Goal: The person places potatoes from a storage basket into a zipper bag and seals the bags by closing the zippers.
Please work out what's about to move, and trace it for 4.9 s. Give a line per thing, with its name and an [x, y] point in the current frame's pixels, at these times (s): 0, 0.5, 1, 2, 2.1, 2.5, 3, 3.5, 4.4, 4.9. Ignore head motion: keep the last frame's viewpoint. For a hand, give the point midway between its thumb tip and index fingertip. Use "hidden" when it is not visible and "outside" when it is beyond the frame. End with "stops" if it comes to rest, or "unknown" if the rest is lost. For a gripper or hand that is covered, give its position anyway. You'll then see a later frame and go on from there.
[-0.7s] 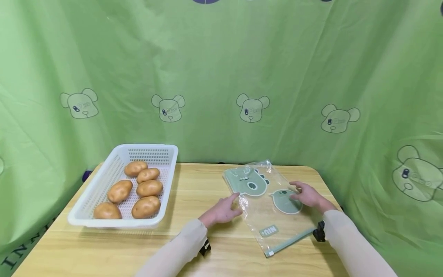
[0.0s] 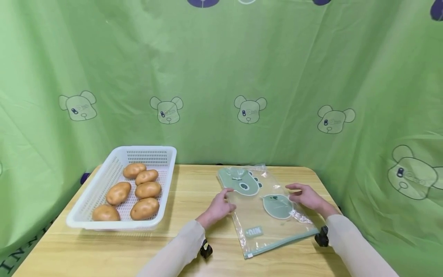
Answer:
clear zipper bag with green print: [263, 209] [250, 207] [243, 210] [244, 228] [245, 228] [245, 227] [251, 220] [255, 218] [260, 204] [261, 198]
left hand: [245, 197] [235, 198] [232, 193] [242, 199] [241, 198] [239, 200] [234, 196] [234, 189] [232, 186] [237, 192]
right hand: [297, 191] [291, 194] [279, 190] [244, 179] [245, 179] [253, 177] [268, 170] [266, 170] [272, 162] [271, 157]

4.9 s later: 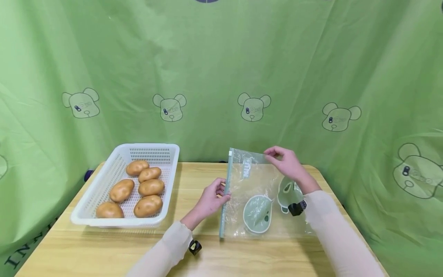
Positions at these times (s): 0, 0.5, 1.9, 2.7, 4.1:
clear zipper bag with green print: [264, 196] [266, 195] [268, 191] [267, 190] [263, 187]
left hand: [240, 190] [246, 189] [247, 195] [248, 194] [243, 194]
right hand: [274, 155] [250, 155] [247, 169] [249, 170] [250, 166]

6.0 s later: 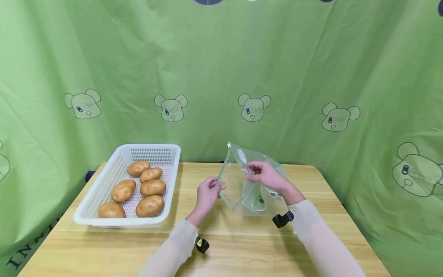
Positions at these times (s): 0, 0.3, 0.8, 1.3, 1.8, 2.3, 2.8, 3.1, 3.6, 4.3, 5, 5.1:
left hand: [233, 181] [229, 180] [228, 178] [226, 180] [225, 180] [229, 178] [213, 169] [192, 166] [174, 174] [168, 181] [169, 185] [170, 185]
right hand: [255, 171] [260, 168] [264, 166] [272, 163] [277, 162] [269, 166] [269, 166] [270, 167] [269, 167] [267, 164] stops

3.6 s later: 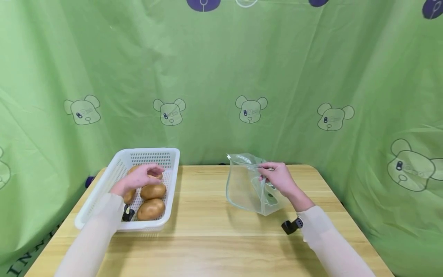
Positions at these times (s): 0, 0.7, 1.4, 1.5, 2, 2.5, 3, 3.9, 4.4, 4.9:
oval brown potato: [154, 192] [154, 192] [153, 192] [153, 192] [154, 191] [153, 175] [163, 162] [202, 165] [226, 177] [229, 179]
left hand: [174, 176] [168, 183] [169, 187] [170, 188] [170, 188] [168, 170] [177, 156] [214, 160] [238, 171] [242, 173]

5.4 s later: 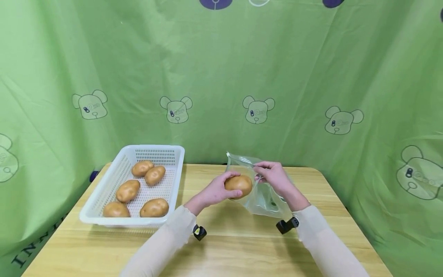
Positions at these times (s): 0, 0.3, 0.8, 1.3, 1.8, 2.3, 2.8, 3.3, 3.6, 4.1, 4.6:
oval brown potato: [238, 186] [237, 188] [236, 188] [237, 188] [260, 191] [284, 194] stops
left hand: [252, 182] [252, 184] [251, 183] [251, 183] [241, 177] [212, 179] [183, 190] [173, 197] [172, 199] stops
right hand: [263, 167] [266, 165] [267, 162] [267, 162] [270, 161] stops

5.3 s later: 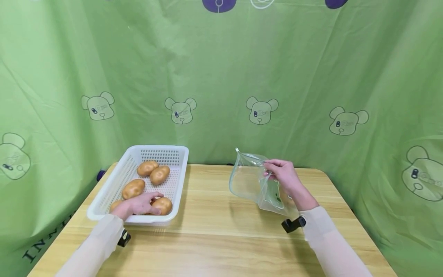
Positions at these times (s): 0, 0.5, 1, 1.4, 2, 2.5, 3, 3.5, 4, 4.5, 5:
large oval brown potato: [160, 207] [160, 198] [162, 188] [175, 184] [209, 187] [230, 182] [239, 182] [242, 189] [247, 190] [270, 198] [270, 198]
left hand: [175, 202] [175, 192] [175, 181] [189, 178] [222, 179] [242, 176] [251, 176] [255, 182] [256, 184] [251, 183] [225, 184]

